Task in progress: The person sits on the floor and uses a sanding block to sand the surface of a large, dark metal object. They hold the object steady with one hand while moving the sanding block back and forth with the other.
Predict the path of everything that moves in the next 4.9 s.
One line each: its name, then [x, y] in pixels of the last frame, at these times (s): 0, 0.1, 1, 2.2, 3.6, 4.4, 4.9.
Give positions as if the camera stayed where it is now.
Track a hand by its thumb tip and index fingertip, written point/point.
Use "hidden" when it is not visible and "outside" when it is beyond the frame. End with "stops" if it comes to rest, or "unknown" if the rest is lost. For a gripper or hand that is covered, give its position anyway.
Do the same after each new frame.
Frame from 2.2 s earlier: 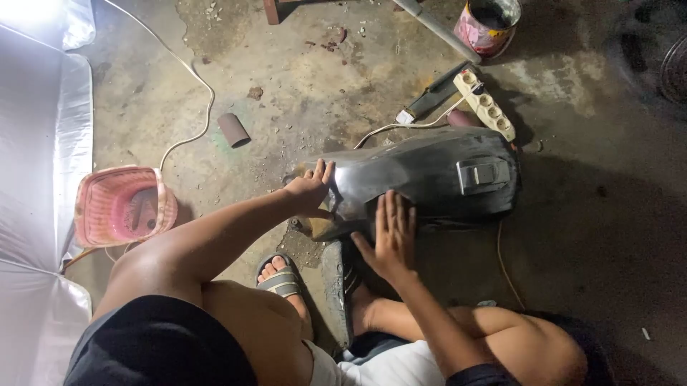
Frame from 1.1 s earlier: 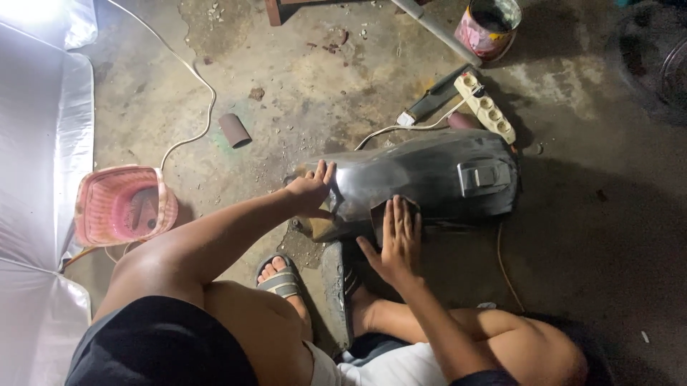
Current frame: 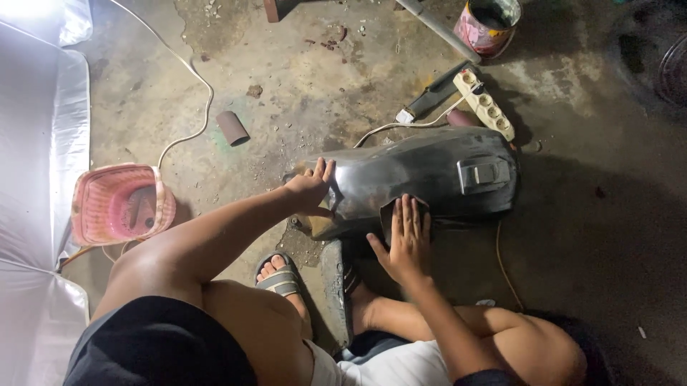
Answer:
dark brown sandpaper sheet: [405, 218] [409, 204] [412, 200] [403, 219] [407, 211] [402, 222] [400, 209]
left hand: [330, 218]/[330, 160] [330, 219]/[330, 162] [330, 219]/[330, 161] [350, 219]/[348, 154] stops
right hand: [367, 236]/[396, 202] [370, 222]/[400, 187] [373, 218]/[405, 183] [363, 239]/[394, 203] [367, 232]/[398, 197] [363, 242]/[393, 207] [362, 228]/[391, 193]

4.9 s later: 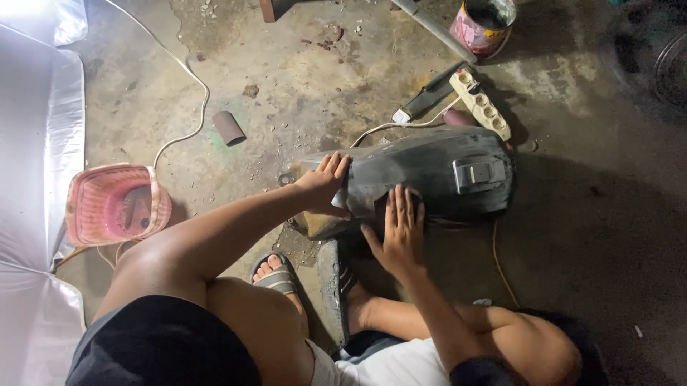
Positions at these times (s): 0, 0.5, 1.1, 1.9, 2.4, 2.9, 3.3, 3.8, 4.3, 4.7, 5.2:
dark brown sandpaper sheet: [398, 207] [397, 203] [404, 211] [410, 198] [402, 217] [408, 202] [409, 201] [405, 208] [399, 216] [401, 209] [407, 198]
right hand: [361, 227]/[389, 192] [357, 226]/[387, 188] [366, 229]/[395, 194] [371, 214]/[402, 181] [362, 235]/[394, 202] [368, 220]/[399, 188] [369, 215]/[400, 184] [366, 224]/[396, 193] [362, 233]/[389, 200] [364, 224]/[391, 192] [372, 212]/[399, 181]

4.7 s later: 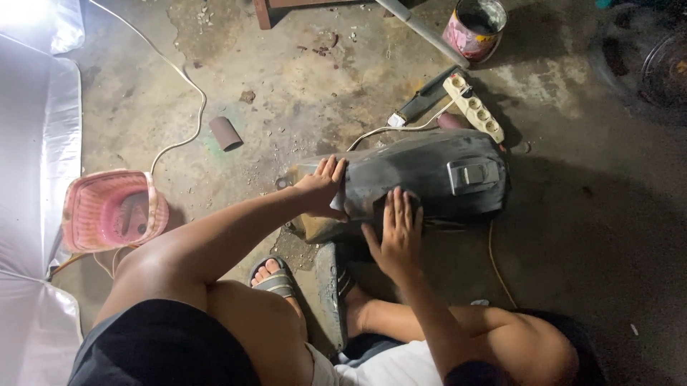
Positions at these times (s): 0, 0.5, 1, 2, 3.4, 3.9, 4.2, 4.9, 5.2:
dark brown sandpaper sheet: [397, 210] [403, 199] [393, 221] [404, 202] [393, 218] [401, 202] [395, 209] [387, 221] [387, 220]
right hand: [362, 226]/[388, 194] [369, 214]/[395, 183] [356, 237]/[384, 205] [370, 216]/[395, 186] [360, 235]/[383, 201] [368, 215]/[393, 185] [363, 225]/[386, 193] [354, 241]/[375, 206] [353, 239]/[376, 206]

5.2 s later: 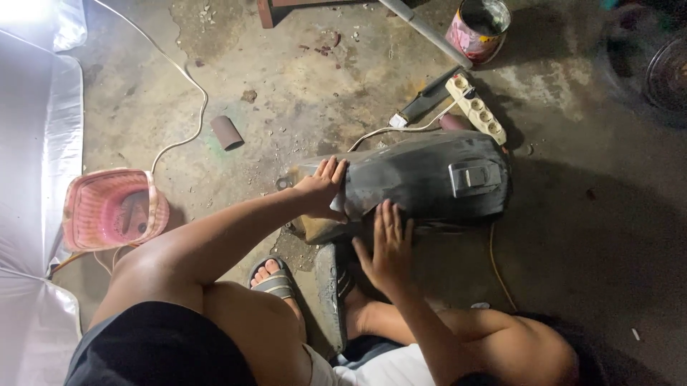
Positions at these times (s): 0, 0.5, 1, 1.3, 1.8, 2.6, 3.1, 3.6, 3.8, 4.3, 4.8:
dark brown sandpaper sheet: [388, 222] [395, 214] [403, 204] [400, 208] [403, 206] [404, 203] [390, 222] [391, 219] [402, 207] [388, 222] [407, 204]
right hand: [353, 240]/[376, 207] [361, 230]/[386, 199] [368, 218]/[395, 188] [366, 222]/[391, 192] [369, 218]/[395, 190] [368, 218]/[394, 189] [356, 238]/[381, 207] [356, 234]/[379, 202] [367, 219]/[394, 191] [354, 238]/[378, 206] [372, 216]/[400, 188]

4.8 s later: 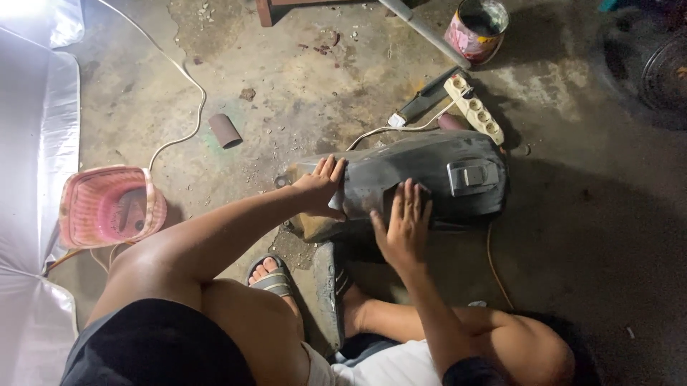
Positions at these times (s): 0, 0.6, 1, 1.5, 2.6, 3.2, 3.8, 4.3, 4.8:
dark brown sandpaper sheet: [407, 202] [400, 221] [398, 218] [407, 201] [404, 202] [390, 223] [408, 203] [395, 222] [401, 209]
right hand: [372, 213]/[400, 185] [363, 234]/[393, 202] [360, 238]/[390, 204] [371, 215]/[399, 185] [370, 216]/[396, 186] [354, 241]/[380, 209] [372, 216]/[400, 186] [360, 240]/[386, 208] [366, 223]/[392, 194]

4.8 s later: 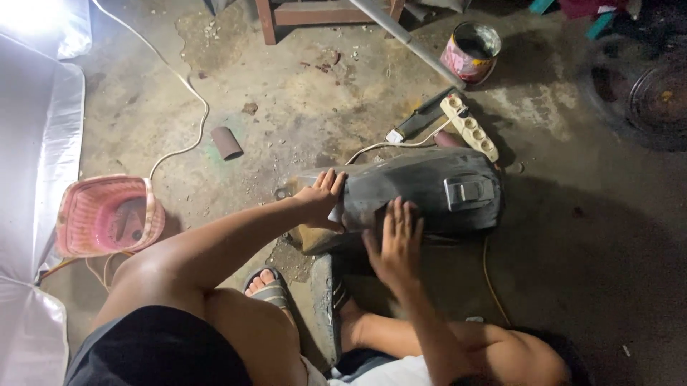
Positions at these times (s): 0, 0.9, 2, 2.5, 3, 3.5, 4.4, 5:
right hand: [364, 232]/[389, 204] [362, 245]/[389, 213] [359, 245]/[379, 209] [365, 251]/[384, 216] [368, 246]/[388, 210] [368, 237]/[389, 203] [371, 232]/[393, 199] [371, 239]/[394, 206]

